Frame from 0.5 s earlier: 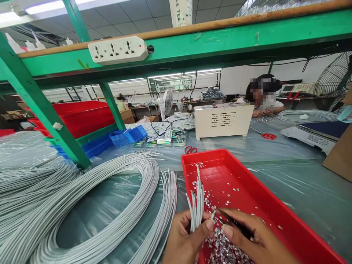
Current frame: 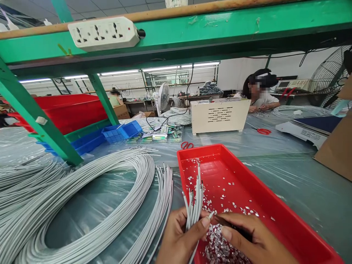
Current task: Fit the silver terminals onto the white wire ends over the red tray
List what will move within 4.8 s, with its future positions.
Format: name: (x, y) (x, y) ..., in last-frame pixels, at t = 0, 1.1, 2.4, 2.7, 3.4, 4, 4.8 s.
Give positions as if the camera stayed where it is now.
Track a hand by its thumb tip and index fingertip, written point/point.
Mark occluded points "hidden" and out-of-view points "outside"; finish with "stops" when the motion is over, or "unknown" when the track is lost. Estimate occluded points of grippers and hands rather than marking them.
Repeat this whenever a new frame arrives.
bundle of white wires: (194, 211) (198, 212) (198, 217) (195, 212) (205, 224) (206, 221) (201, 217)
small black snips: (232, 226) (235, 230) hidden hidden (241, 217) (240, 213) (239, 213)
single white wire: (210, 218) (214, 223) (213, 224) (213, 220) (216, 224) stops
left hand: (207, 218)/(205, 216) (216, 223)/(211, 222) (217, 225)/(212, 226) (214, 221)/(208, 220) (215, 223)/(216, 231) (219, 224)/(217, 233) (219, 225)/(215, 227)
right hand: (221, 227)/(208, 214) (221, 232)/(208, 231) unknown

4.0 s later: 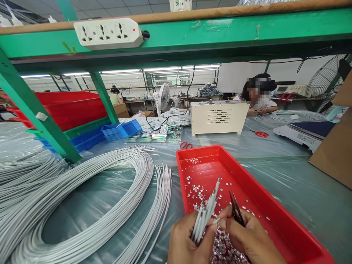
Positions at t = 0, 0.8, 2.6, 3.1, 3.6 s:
bundle of white wires: (203, 219) (199, 215) (186, 211) (187, 207) (190, 204)
small black snips: (237, 211) (236, 211) hidden (267, 233) (240, 221)
single white wire: hidden hidden hidden (203, 209) (201, 225)
left hand: (216, 222)/(214, 230) (216, 222)/(212, 225) (195, 210)/(197, 210) (209, 214)/(203, 204) (209, 206)/(208, 205)

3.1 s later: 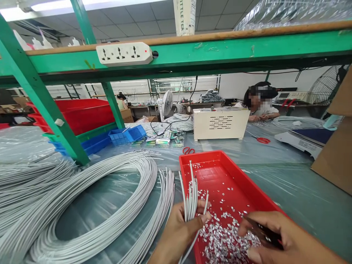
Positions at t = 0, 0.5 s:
small black snips: (264, 232) (239, 221)
single white wire: (205, 209) (204, 224)
left hand: (211, 213)/(205, 206) (210, 206)/(210, 206)
right hand: (241, 236)/(237, 225) (227, 218)/(219, 211)

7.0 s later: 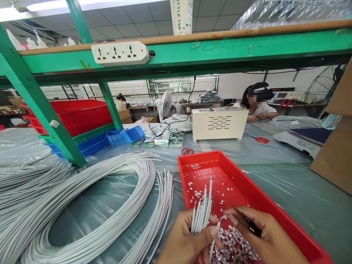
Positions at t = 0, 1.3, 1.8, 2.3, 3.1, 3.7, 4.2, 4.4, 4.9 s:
bundle of white wires: (201, 217) (194, 208) (206, 210) (202, 207) (207, 213) stops
single white wire: hidden (212, 213) (225, 212) (218, 210) (223, 215) (224, 216) stops
left hand: (219, 224)/(217, 222) (216, 216)/(207, 213) (225, 211)/(222, 212) (220, 208)/(216, 210) (227, 214)/(223, 219) (228, 216)/(225, 224) (228, 215)/(225, 230) (228, 216)/(226, 231) (229, 218)/(227, 231)

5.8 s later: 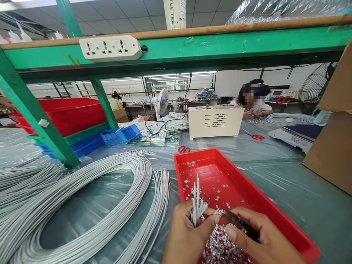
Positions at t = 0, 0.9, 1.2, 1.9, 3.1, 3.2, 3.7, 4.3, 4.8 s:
bundle of white wires: (197, 210) (214, 223) (213, 221) (212, 220) (203, 210) (200, 210) (204, 213) (206, 215) (208, 215)
small black snips: (241, 225) (243, 213) (241, 211) (242, 213) (241, 210) (242, 209) (248, 221) (251, 219) (251, 222)
single white wire: (217, 213) (222, 220) (221, 218) (220, 217) (218, 211) (219, 211) (222, 216) (224, 219) (226, 219)
left hand: (220, 215)/(215, 219) (216, 218)/(219, 230) (217, 217)/(219, 229) (213, 218)/(216, 225) (219, 211)/(219, 220) (219, 210)/(218, 216) (222, 214)/(223, 240) (225, 215)/(225, 241) (224, 218)/(226, 225)
right hand: (226, 224)/(220, 218) (222, 220)/(225, 215) (220, 222)/(225, 214) (223, 214)/(223, 215) (220, 215)/(223, 214) (222, 212)/(220, 209) (224, 228)/(219, 210) (227, 218)/(229, 225) (228, 224)/(232, 231)

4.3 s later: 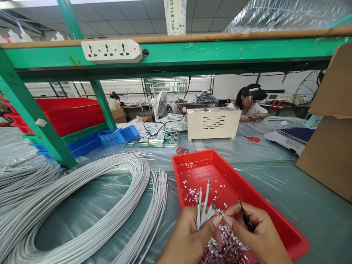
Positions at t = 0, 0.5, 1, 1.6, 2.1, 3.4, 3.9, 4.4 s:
bundle of white wires: (203, 214) (205, 215) (214, 223) (204, 213) (203, 212) (181, 210) (186, 220) (186, 210)
small black snips: (246, 218) (246, 220) (243, 219) (240, 203) (244, 217) hidden hidden (294, 229)
left hand: (221, 214)/(221, 239) (220, 217)/(222, 224) (214, 223)/(219, 233) (222, 211)/(221, 237) (222, 212)/(223, 239) (192, 200)/(193, 199) (200, 208)/(199, 205) (203, 207)/(199, 207)
right hand: (223, 216)/(225, 224) (224, 222)/(228, 229) (222, 219)/(225, 230) (226, 203)/(233, 211) (220, 223)/(217, 215) unknown

